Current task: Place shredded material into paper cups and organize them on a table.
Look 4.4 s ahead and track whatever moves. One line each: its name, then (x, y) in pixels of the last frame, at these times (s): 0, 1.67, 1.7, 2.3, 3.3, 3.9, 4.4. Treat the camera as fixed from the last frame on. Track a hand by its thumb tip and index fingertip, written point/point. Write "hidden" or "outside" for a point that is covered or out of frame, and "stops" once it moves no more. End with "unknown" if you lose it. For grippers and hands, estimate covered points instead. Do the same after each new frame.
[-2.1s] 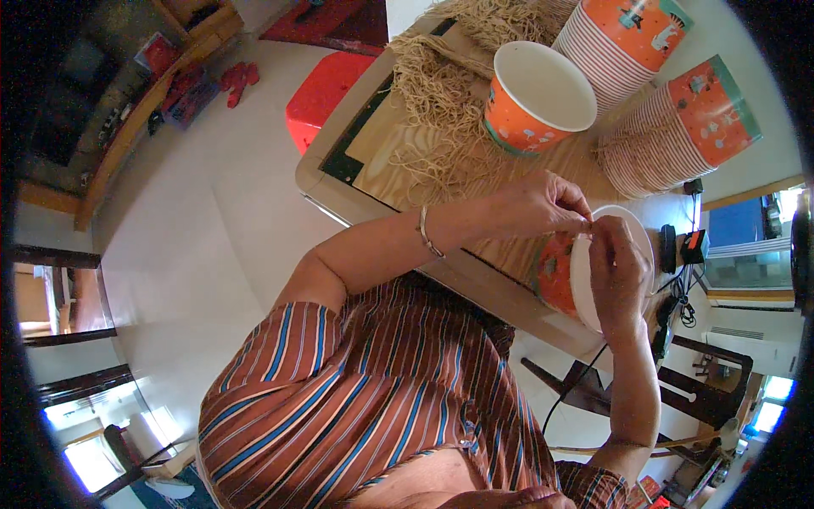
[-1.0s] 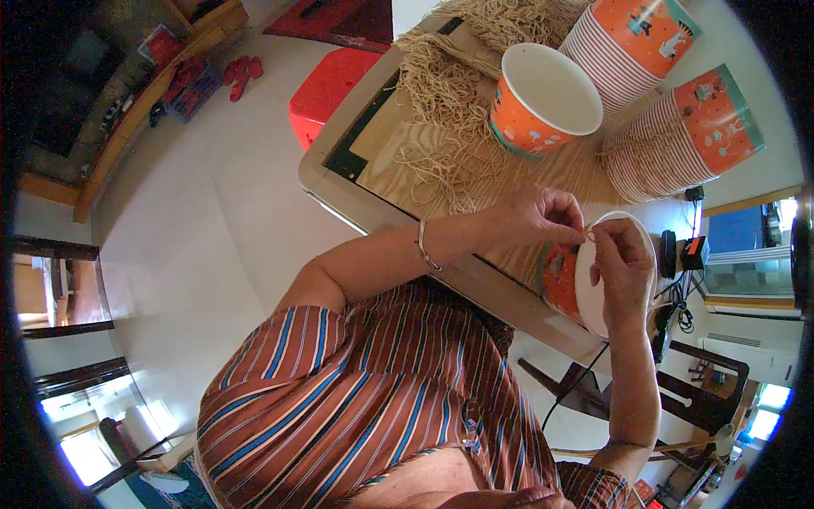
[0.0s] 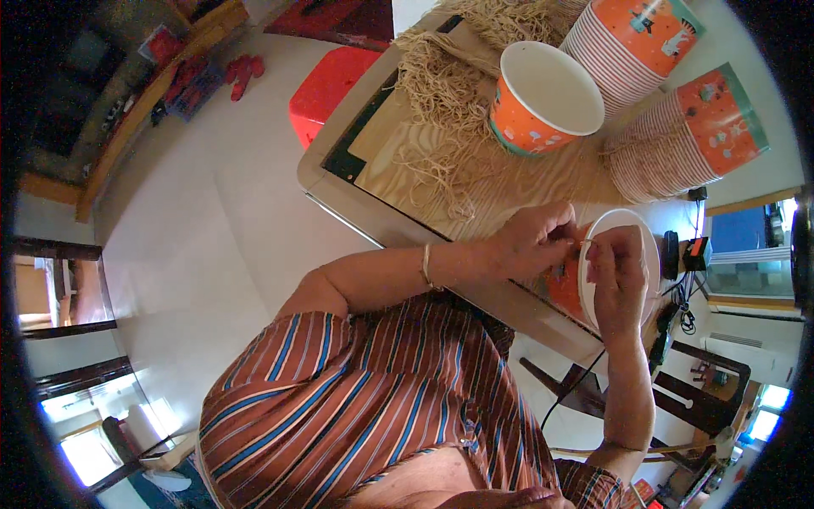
orange paper cup: (595, 272) (609, 284) (607, 282) (587, 296) (590, 299) (655, 284) hidden
piece of tan twine: (586, 241) (610, 248) (607, 246) (607, 232) hidden hidden hidden
left hand: (571, 245)/(568, 236) (590, 259)/(587, 248) (590, 258)/(586, 247) (588, 224)/(578, 224) (580, 241)/(572, 236) (649, 225)/(636, 222) unknown
right hand: (609, 242)/(607, 245) (633, 242)/(641, 228) (629, 245)/(637, 231) (641, 254)/(632, 257) (621, 337)/(621, 344) (669, 333)/(673, 335) unknown

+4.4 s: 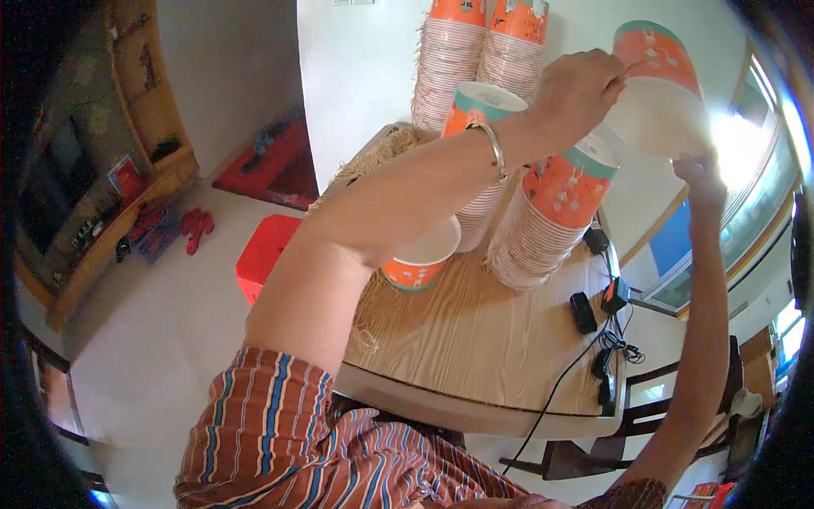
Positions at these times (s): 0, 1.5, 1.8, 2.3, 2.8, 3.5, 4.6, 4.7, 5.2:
orange paper cup: (656, 89) (593, 152) (590, 155) (582, 167) (581, 172) (575, 176) (566, 183) stops
orange paper cup: (420, 252) (420, 252) (420, 252) (420, 252) (420, 252) (420, 252) (420, 252) (420, 252) (438, 241)
left hand: (622, 88)/(615, 80) (530, 186)/(552, 175) (527, 188)/(550, 182) (518, 202)/(543, 193) (520, 206)/(542, 203) (514, 223)/(532, 217) (353, 262)/(359, 247) (354, 261)/(362, 248) (340, 293)/(344, 284)
right hand: (684, 157)/(688, 152) (612, 185)/(617, 170) (611, 188)/(615, 173) (598, 198)/(607, 181) (602, 201)/(600, 193) (602, 204)/(600, 197) (483, 313)/(479, 296) (477, 300)/(472, 274) (477, 278)/(480, 270)

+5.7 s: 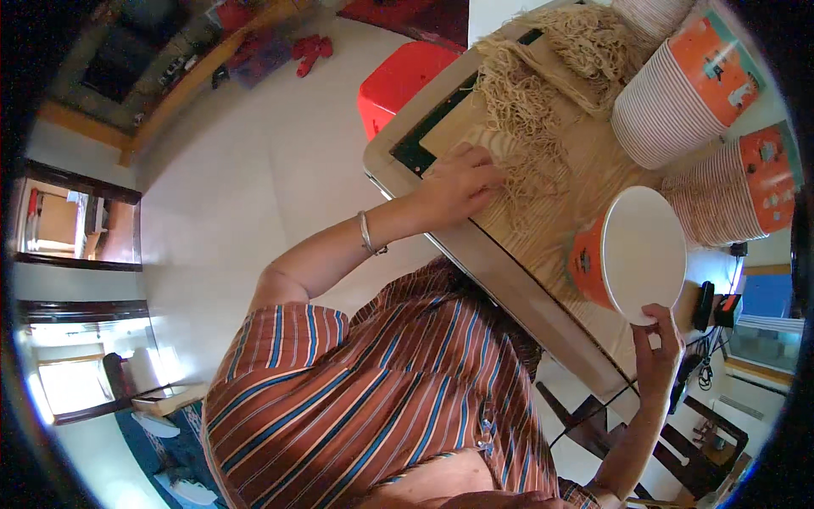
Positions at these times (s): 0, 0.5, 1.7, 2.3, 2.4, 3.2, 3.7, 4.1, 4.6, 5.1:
piece of tan twine: hidden hidden (648, 115) (680, 157) (665, 150) (661, 256) (631, 258) (631, 259) (641, 273) (642, 263)
left hand: (490, 194)/(500, 181) (485, 174)/(485, 166) (625, 105)/(630, 97) (604, 56)/(599, 50) (566, 33)/(562, 32) (715, 205)/(720, 195) (669, 224)/(680, 215) (693, 177)/(666, 186) (685, 251)/(662, 245) (670, 239)/(652, 237)
right hand: (636, 331)/(647, 314) (635, 346)/(659, 308) (669, 126)/(663, 127) (721, 259)/(718, 264) (717, 278)/(714, 289) (708, 251)/(716, 228) (680, 238)/(679, 235) (681, 260)/(679, 260) (668, 260)/(668, 258) (661, 253)/(667, 252)

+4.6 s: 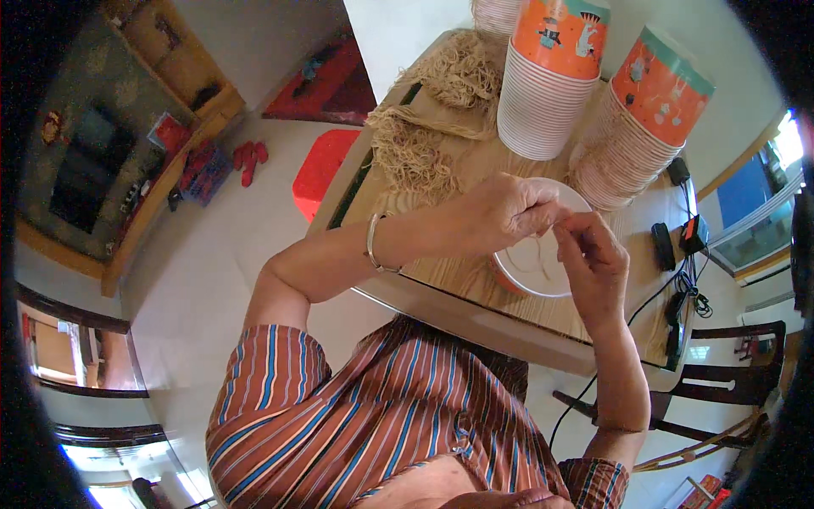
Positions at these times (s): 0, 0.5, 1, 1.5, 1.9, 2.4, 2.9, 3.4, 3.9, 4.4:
orange paper cup: (542, 246) (542, 246) (542, 246) (542, 246) (542, 246) (542, 246) (567, 257) (576, 270) stops
piece of tan twine: (534, 255) (535, 246) (524, 245) (528, 240) (534, 240) (530, 238) (534, 249) (538, 262) stops
left hand: (561, 215)/(547, 221) (548, 213)/(535, 220) (542, 212)/(535, 215) (537, 204)/(528, 198) (535, 208)/(535, 198) (509, 208)/(520, 198) (503, 267)/(521, 255) (512, 285)/(530, 272) (512, 247)/(521, 232) (514, 249)/(524, 235)
right hand: (558, 230)/(558, 230) (551, 228)/(556, 225) (556, 223)/(556, 220) (550, 211)/(553, 202) (552, 212)/(553, 209) (550, 217)/(544, 230) (549, 233)/(549, 244) (554, 252)/(547, 265) (549, 250)/(545, 262) (545, 250)/(544, 260)

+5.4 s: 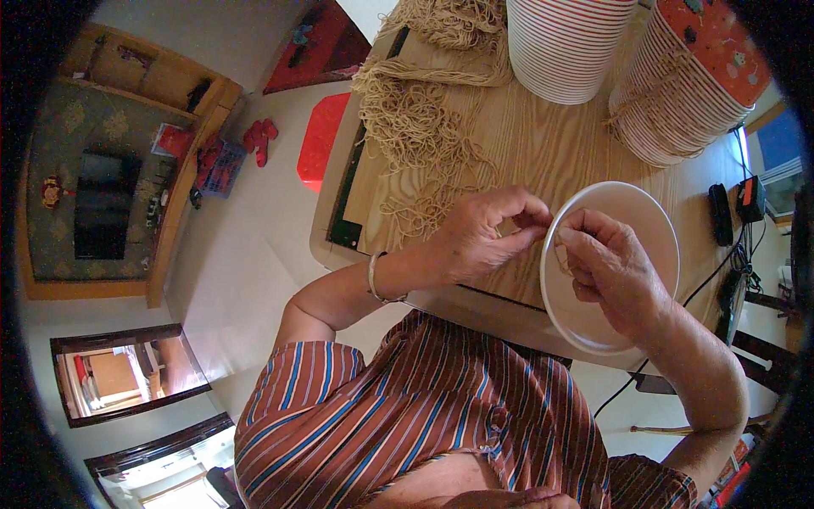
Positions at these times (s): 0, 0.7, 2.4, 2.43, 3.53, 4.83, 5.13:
orange paper cup: (608, 266) (609, 265) (610, 249) (611, 249) (608, 252) (604, 253) (601, 249)
piece of tan twine: (560, 248) (549, 216) (580, 241) (581, 240) (557, 224) (561, 230) (563, 229)
left hand: (537, 236)/(545, 219) (521, 198)/(526, 188) (568, 257)/(574, 239) (572, 255)/(577, 234) (541, 195)/(546, 194) (541, 240)/(545, 229) (541, 239)/(546, 230)
right hand: (568, 232)/(562, 245) (567, 238)/(566, 247) (595, 208)/(592, 227) (596, 209)/(592, 227) (580, 225)/(577, 241) (576, 226)/(577, 231) (578, 228)/(577, 230)

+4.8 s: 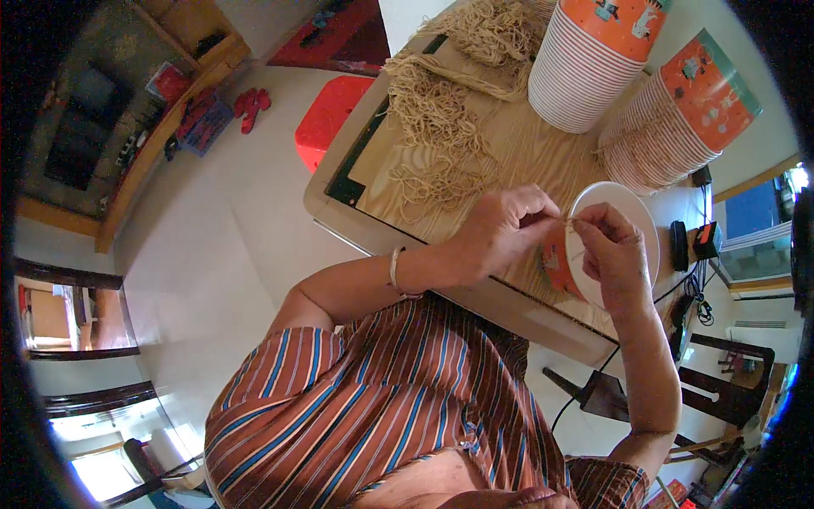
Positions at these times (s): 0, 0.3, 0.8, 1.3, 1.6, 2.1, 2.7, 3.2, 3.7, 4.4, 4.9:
piece of tan twine: (567, 221) (570, 220) (572, 224) (569, 225) (566, 220) (570, 224) (575, 221) (569, 219) (576, 220) (582, 217) (590, 222)
left hand: (550, 227)/(554, 219) (551, 226)/(557, 219) (560, 227)/(562, 213) (559, 225)/(562, 214) (554, 219)/(558, 209) (560, 221)/(565, 208) (569, 221)/(570, 213) (557, 226)/(565, 212) (566, 223)/(568, 223) (574, 218)/(576, 218) (580, 218)/(580, 220)

